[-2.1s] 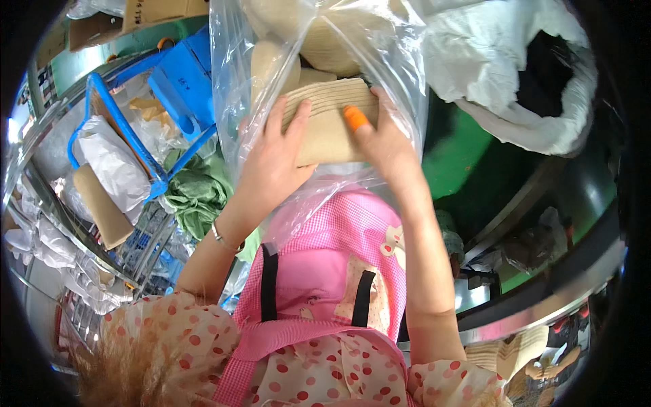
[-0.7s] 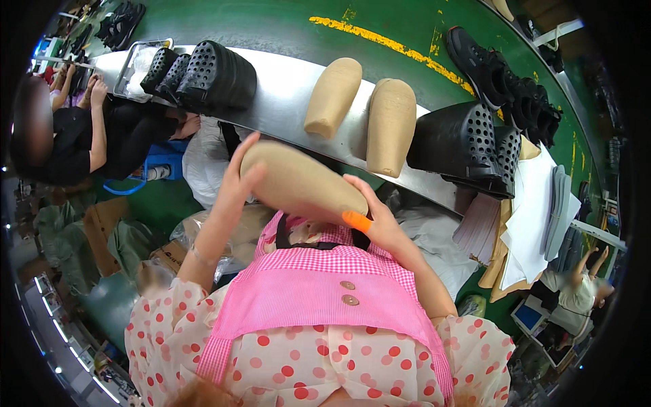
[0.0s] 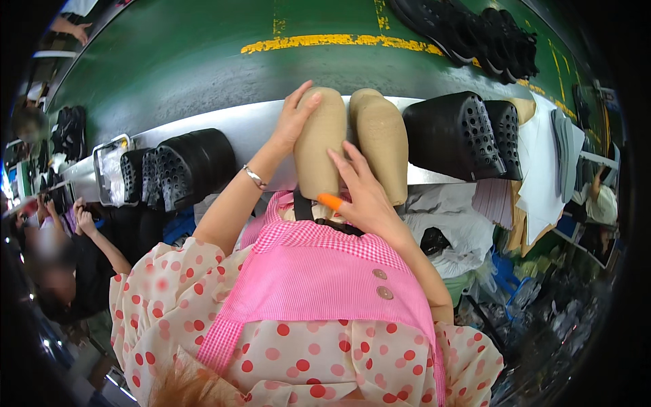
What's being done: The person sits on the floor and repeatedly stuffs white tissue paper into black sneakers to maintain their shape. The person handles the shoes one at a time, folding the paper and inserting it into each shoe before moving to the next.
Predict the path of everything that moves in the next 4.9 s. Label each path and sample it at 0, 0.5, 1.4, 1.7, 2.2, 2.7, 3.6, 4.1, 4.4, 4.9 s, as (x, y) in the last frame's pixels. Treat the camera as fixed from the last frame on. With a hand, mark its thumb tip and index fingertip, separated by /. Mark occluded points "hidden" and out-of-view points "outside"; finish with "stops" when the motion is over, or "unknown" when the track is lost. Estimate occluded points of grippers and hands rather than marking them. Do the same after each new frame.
stack of tan cardboard shoe inserts: (320, 142) (326, 149) (317, 193) stops
tan cardboard shoe insert: hidden (326, 139) (358, 137) (387, 145) (408, 156) (389, 140) (372, 105) (332, 91) (318, 72) (303, 75)
white tissue paper sheet: (539, 168) (539, 168) (539, 168) (539, 168) (535, 157) (551, 171) (330, 81) (312, 89) (285, 83) (267, 92)
left hand: (315, 95)/(311, 85) (325, 80)/(342, 87) (324, 111)/(345, 104) (363, 155)/(363, 133) (405, 154)/(403, 134) (376, 132)/(374, 110) (372, 98)/(388, 76) (295, 90)/(320, 61) (270, 90)/(295, 57) (248, 104)/(269, 65)
right hand: (328, 195)/(334, 150) (335, 103)/(342, 85) (410, 94)/(414, 75) (539, 162)/(547, 156) (549, 173)/(552, 168) (593, 155)/(588, 156) (385, 224)/(361, 208) (360, 71)/(374, 13) (362, 83)/(359, 21) (319, 108)/(351, 17)

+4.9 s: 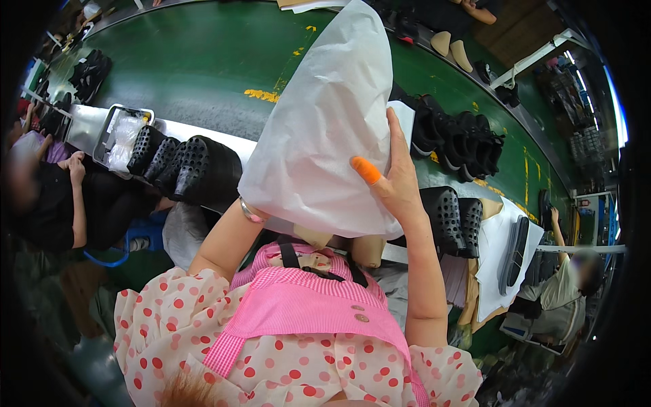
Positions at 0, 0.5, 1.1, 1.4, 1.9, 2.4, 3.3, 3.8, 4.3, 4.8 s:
tan cardboard shoe insert: (351, 137) (350, 144) (367, 141) (361, 135) (347, 141) (371, 152) (350, 147) (365, 154) (354, 141) (351, 134)
white tissue paper sheet: (325, 137) (329, 164) (345, 157) (355, 156) (346, 153) (372, 176) (351, 168) (369, 189) (361, 175) (348, 141)
left hand: (312, 139)/(328, 120) (311, 141)/(324, 120) (286, 94)/(314, 105) (316, 143)/(315, 138) (331, 103)/(334, 107) (364, 127)/(358, 125) (333, 107)/(335, 106) (329, 118)/(345, 118) (322, 124)/(351, 119) (322, 101)/(344, 92)
right hand: (353, 162)/(392, 111) (348, 178)/(388, 117) (359, 174)/(395, 122) (360, 178)/(399, 125) (357, 173)/(397, 128) (431, 98)/(400, 105) (390, 130)/(376, 116) (407, 150)/(374, 138) (379, 166)/(363, 155) (350, 189)/(350, 158)

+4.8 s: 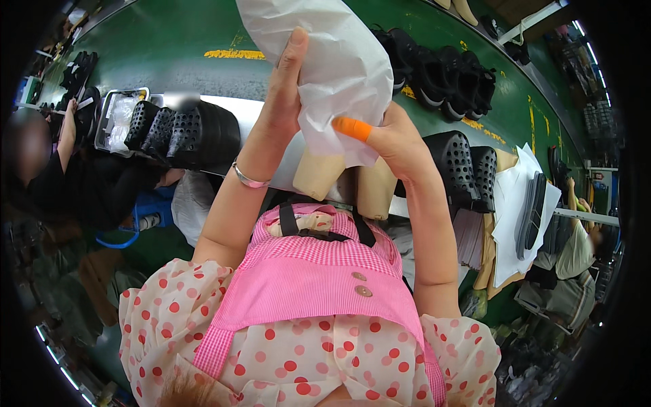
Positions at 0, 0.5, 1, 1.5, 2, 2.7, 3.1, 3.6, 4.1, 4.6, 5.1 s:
tan cardboard shoe insert: (336, 66) (314, 55) (308, 52) (309, 51) (339, 74) (364, 83) (368, 90) (352, 85) (355, 76) (349, 62) (329, 85)
white tissue paper sheet: (331, 71) (311, 52) (303, 50) (306, 51) (331, 64) (364, 83) (368, 90) (352, 85) (355, 76) (349, 62) (329, 85)
left hand: (296, 32)/(325, 26) (280, 35)/(307, 26) (271, 31)/(295, 23) (279, 39)/(309, 29) (339, 90)/(350, 77) (286, 22)/(306, 24) (296, 30)/(307, 43) (258, 37)/(299, 29) (266, 38)/(309, 36) (310, 43)/(347, 45) (299, 54)/(322, 60)
right hand: (339, 123)/(342, 96) (344, 101)/(363, 73) (374, 91)/(382, 79) (347, 91)/(358, 80) (400, 86)/(370, 77) (416, 108)/(407, 101) (434, 101)/(416, 98) (430, 100)/(407, 91) (425, 94)/(402, 85) (398, 87)/(374, 76) (337, 122)/(373, 97)

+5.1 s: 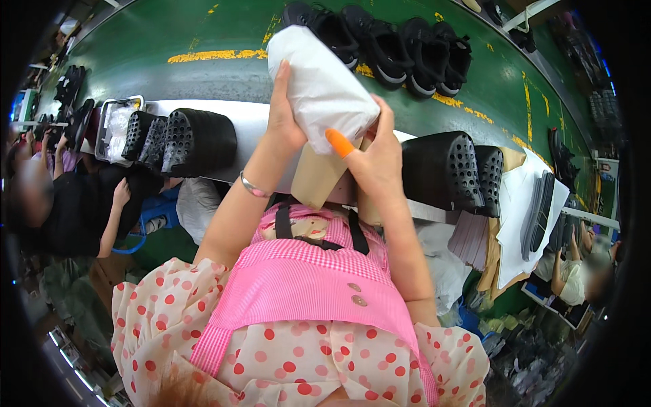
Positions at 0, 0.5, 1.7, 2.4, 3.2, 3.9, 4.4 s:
tan cardboard shoe insert: (320, 90) (351, 79) (291, 13) (288, 22) (286, 30) (282, 28) (290, 50)
white tissue paper sheet: (320, 90) (351, 79) (291, 13) (288, 22) (286, 30) (282, 28) (290, 50)
black sneaker: (320, 28) (320, 28) (283, 19) (286, 32) (289, 38) (288, 40) (298, 50)
black sneaker: (376, 46) (376, 46) (376, 46) (376, 46) (376, 46) (376, 46) (360, 43)
left hand: (286, 58)/(314, 61) (313, 58)/(324, 66) (311, 16)/(313, 12) (306, 32)/(312, 30) (294, 51)/(279, 52) (282, 50)/(272, 55) (289, 56)/(279, 54)
right hand: (330, 132)/(370, 100) (359, 130)/(397, 107) (311, 42)/(326, 20) (291, 51)/(308, 45) (301, 52)/(317, 41) (292, 47)/(308, 40) (368, 77)/(369, 69)

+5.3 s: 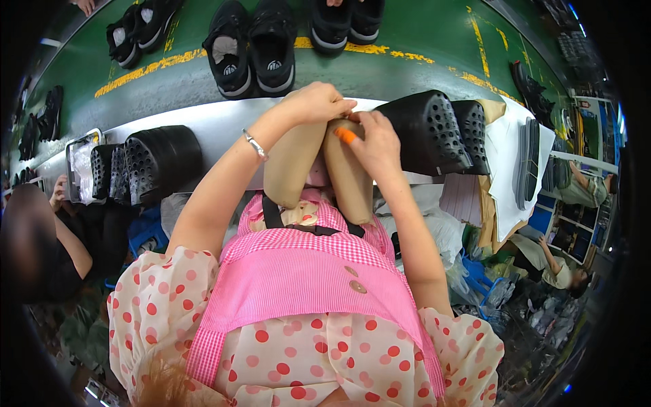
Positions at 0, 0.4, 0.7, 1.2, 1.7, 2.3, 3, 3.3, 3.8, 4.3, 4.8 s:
tan cardboard shoe insert: (349, 171) (353, 178) (365, 159) (349, 153) (347, 151) (347, 152) (371, 130) (275, 98) (244, 88) (221, 105) (235, 108)
white tissue paper sheet: (514, 168) (514, 168) (514, 168) (506, 162) (500, 153) (503, 155) (572, 154) (256, 93) (204, 84) (166, 106) (201, 132)
left hand: (349, 108)/(338, 111) (347, 118)/(346, 112) (355, 104)/(360, 103) (328, 118)/(340, 111) (339, 115)/(351, 114) (331, 113)/(346, 111) (357, 93)/(367, 87) (251, 108)/(277, 87) (248, 115)/(260, 90) (193, 121)/(215, 89) (218, 137)/(226, 109)
right hand: (344, 132)/(356, 117) (341, 145)/(364, 130) (389, 113)/(392, 104) (504, 156)/(507, 154) (508, 148)/(511, 143) (530, 152)/(525, 146) (534, 69)/(527, 33) (242, 208)/(238, 194) (219, 50)/(238, 9) (208, 131)/(169, 72) (230, 123)/(241, 58)

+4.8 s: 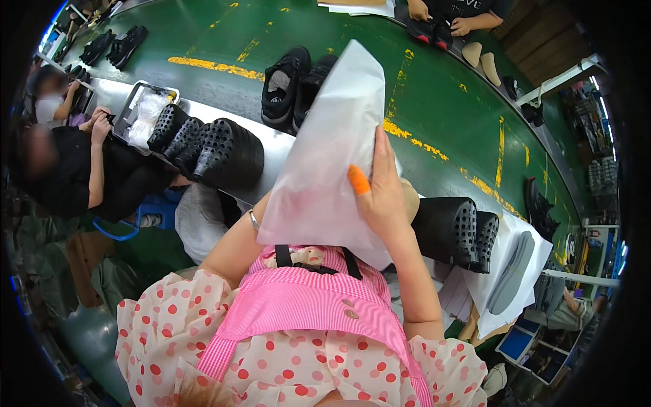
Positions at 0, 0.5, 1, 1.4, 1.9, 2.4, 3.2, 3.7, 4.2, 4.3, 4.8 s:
tan cardboard shoe insert: (351, 158) (353, 145) (348, 139) (353, 139) (370, 126) (361, 107) (340, 117) (339, 112) (318, 98) (324, 99) (287, 85)
white tissue paper sheet: (336, 163) (330, 170) (333, 159) (330, 156) (350, 148) (360, 131) (336, 127) (340, 136) (329, 131) (331, 127) (304, 105)
left hand: (325, 171)/(338, 152) (326, 167)/(330, 140) (322, 144)/(340, 132) (325, 134)/(346, 128) (330, 107)/(337, 101) (353, 105)/(333, 89) (327, 94)/(339, 94) (301, 89)/(335, 91) (297, 77)/(339, 80) (300, 75)/(333, 75) (262, 59)/(299, 62)
right hand: (347, 167)/(381, 125) (339, 173)/(380, 123) (336, 176)/(376, 117) (339, 181)/(376, 118) (354, 163)/(395, 110) (346, 151)/(389, 98) (374, 124)/(355, 120) (382, 127)/(351, 125) (358, 160)/(342, 152) (342, 171)/(335, 163) (380, 190)/(394, 157)

